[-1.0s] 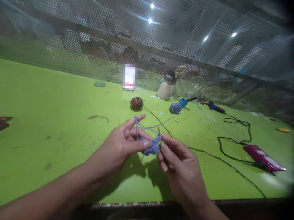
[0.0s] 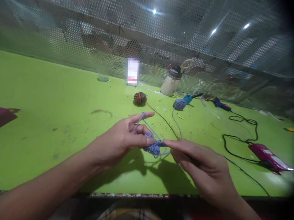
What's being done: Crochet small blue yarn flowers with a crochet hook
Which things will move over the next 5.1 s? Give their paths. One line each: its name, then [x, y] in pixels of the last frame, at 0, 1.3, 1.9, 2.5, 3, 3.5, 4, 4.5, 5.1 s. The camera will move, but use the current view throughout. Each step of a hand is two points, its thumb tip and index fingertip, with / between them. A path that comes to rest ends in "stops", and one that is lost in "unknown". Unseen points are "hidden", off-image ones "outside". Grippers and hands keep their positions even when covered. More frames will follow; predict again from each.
blue crocheted flower piece: [152, 146] [154, 134] [152, 140] [154, 143] [150, 140] [149, 138] [144, 136] [150, 139] [151, 141]
thin metal crochet hook: [164, 145] [160, 138] [159, 139] [167, 145] [164, 143] [161, 141] [156, 139] [159, 136] [165, 140]
left hand: [159, 139]/[153, 112] [155, 140]/[155, 106] [154, 136]/[151, 106] [160, 140]/[162, 123] [155, 139]/[158, 130] [156, 137]/[158, 125] [148, 135]/[159, 123] [158, 138]/[159, 120] [160, 140]/[160, 123]
right hand: [177, 155]/[164, 146] [161, 146]/[157, 134] [179, 156]/[159, 139] [170, 151]/[162, 140] [166, 150]/[159, 139] [161, 144]/[153, 136] [156, 142]/[150, 137] [161, 144]/[156, 136] [170, 146]/[162, 140]

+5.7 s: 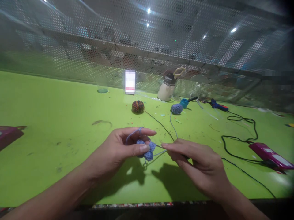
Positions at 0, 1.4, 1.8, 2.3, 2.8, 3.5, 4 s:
thin metal crochet hook: [161, 147] [159, 148] [156, 148] [156, 143] [156, 138] [159, 143] [158, 144]
left hand: [153, 147]/[153, 134] [153, 147]/[147, 137] [153, 148]/[143, 115] [144, 150]/[159, 127] [151, 139]/[135, 114] [152, 149]/[138, 112] [152, 150]/[137, 114]
right hand: [174, 154]/[161, 149] [161, 153]/[156, 148] [156, 151]/[149, 143] [153, 144]/[148, 139] [157, 142]/[152, 133] [160, 148]/[154, 138] [159, 150]/[151, 139]

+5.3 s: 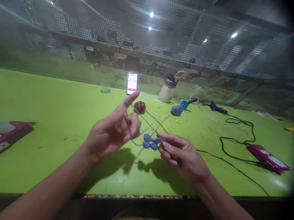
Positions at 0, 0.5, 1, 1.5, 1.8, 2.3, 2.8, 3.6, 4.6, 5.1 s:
thin metal crochet hook: [160, 138] [160, 139] [157, 139] [159, 141] [160, 142] [158, 144] [156, 146] [156, 147] [156, 143] [154, 144]
left hand: [135, 115]/[140, 100] [140, 124]/[143, 140] [154, 142]/[155, 117] [153, 141]/[153, 122] [152, 140]/[153, 124] [152, 141]/[154, 127] [153, 142]/[155, 128] [151, 143]/[156, 129] [153, 137]/[150, 121] [151, 137]/[151, 127]
right hand: [163, 145]/[159, 136] [164, 146]/[159, 138] [160, 145]/[155, 138] [161, 146]/[156, 138] [162, 147]/[155, 140] [170, 151]/[154, 142] [174, 153]/[154, 145] [175, 154]/[153, 146] [158, 149]/[152, 139] [169, 157]/[154, 143]

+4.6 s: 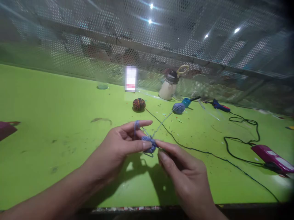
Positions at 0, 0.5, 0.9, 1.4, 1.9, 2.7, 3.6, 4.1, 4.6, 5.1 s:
blue crocheted flower piece: [149, 145] [149, 148] [150, 151] [151, 150] [147, 145] [147, 148] [151, 148] [150, 149] stops
thin metal crochet hook: [158, 148] [156, 149] [163, 154] [163, 150] [159, 149] [157, 149] [158, 141] [164, 146] [165, 149] [164, 151]
left hand: [156, 142]/[151, 122] [152, 141]/[153, 129] [153, 145]/[152, 143] [154, 145]/[149, 112] [149, 144]/[148, 108] [148, 147]/[155, 117] [157, 144]/[152, 121] [156, 146]/[153, 123] [156, 146]/[154, 124] [155, 144]/[156, 131]
right hand: [160, 154]/[153, 143] [174, 164]/[156, 147] [169, 162]/[157, 149] [166, 157]/[157, 146] [160, 154]/[153, 145] [158, 154]/[151, 147] [160, 150]/[158, 140] [172, 154]/[165, 147] [175, 157]/[167, 151] [170, 158]/[164, 154]

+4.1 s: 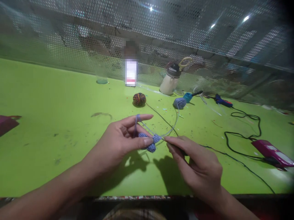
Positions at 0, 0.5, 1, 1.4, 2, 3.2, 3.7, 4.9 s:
blue crocheted flower piece: [150, 142] [150, 145] [149, 144] [149, 141] [150, 143] [151, 138] [151, 142] [149, 151]
thin metal crochet hook: [164, 140] [165, 142] [164, 144] [162, 142] [160, 139] [157, 135] [158, 138] [159, 149]
left hand: [156, 140]/[153, 117] [156, 139]/[155, 118] [155, 137]/[156, 124] [156, 138]/[157, 127] [156, 139]/[157, 128] [147, 138]/[157, 123] [149, 141]/[163, 126] [154, 149]/[162, 140]
right hand: [172, 147]/[165, 141] [175, 150]/[166, 144] [169, 151]/[164, 148] [164, 149]/[161, 145] [162, 146]/[159, 143] [157, 137]/[153, 128] [156, 141]/[153, 135] [171, 155]/[155, 148]

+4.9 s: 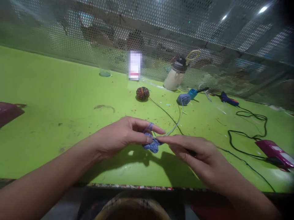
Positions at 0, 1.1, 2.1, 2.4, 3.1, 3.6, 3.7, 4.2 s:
blue crocheted flower piece: [152, 144] [152, 141] [153, 132] [155, 134] [158, 137] [158, 138] [158, 137] [156, 137]
thin metal crochet hook: [162, 142] hidden [161, 134] [161, 135] [169, 137] [169, 138] [170, 138] [162, 136]
left hand: [157, 142]/[165, 133] [153, 140]/[163, 139] [162, 130]/[158, 111] [159, 129]/[159, 113] [164, 135]/[165, 121] [165, 137]/[166, 121] [164, 136]/[166, 121] [162, 134]/[158, 113]
right hand: [174, 149]/[157, 142] [182, 153]/[158, 140] [172, 148]/[161, 131] [180, 151]/[162, 132] [173, 144]/[164, 132] [174, 146]/[163, 135] [177, 148]/[163, 135] [182, 151]/[163, 134]

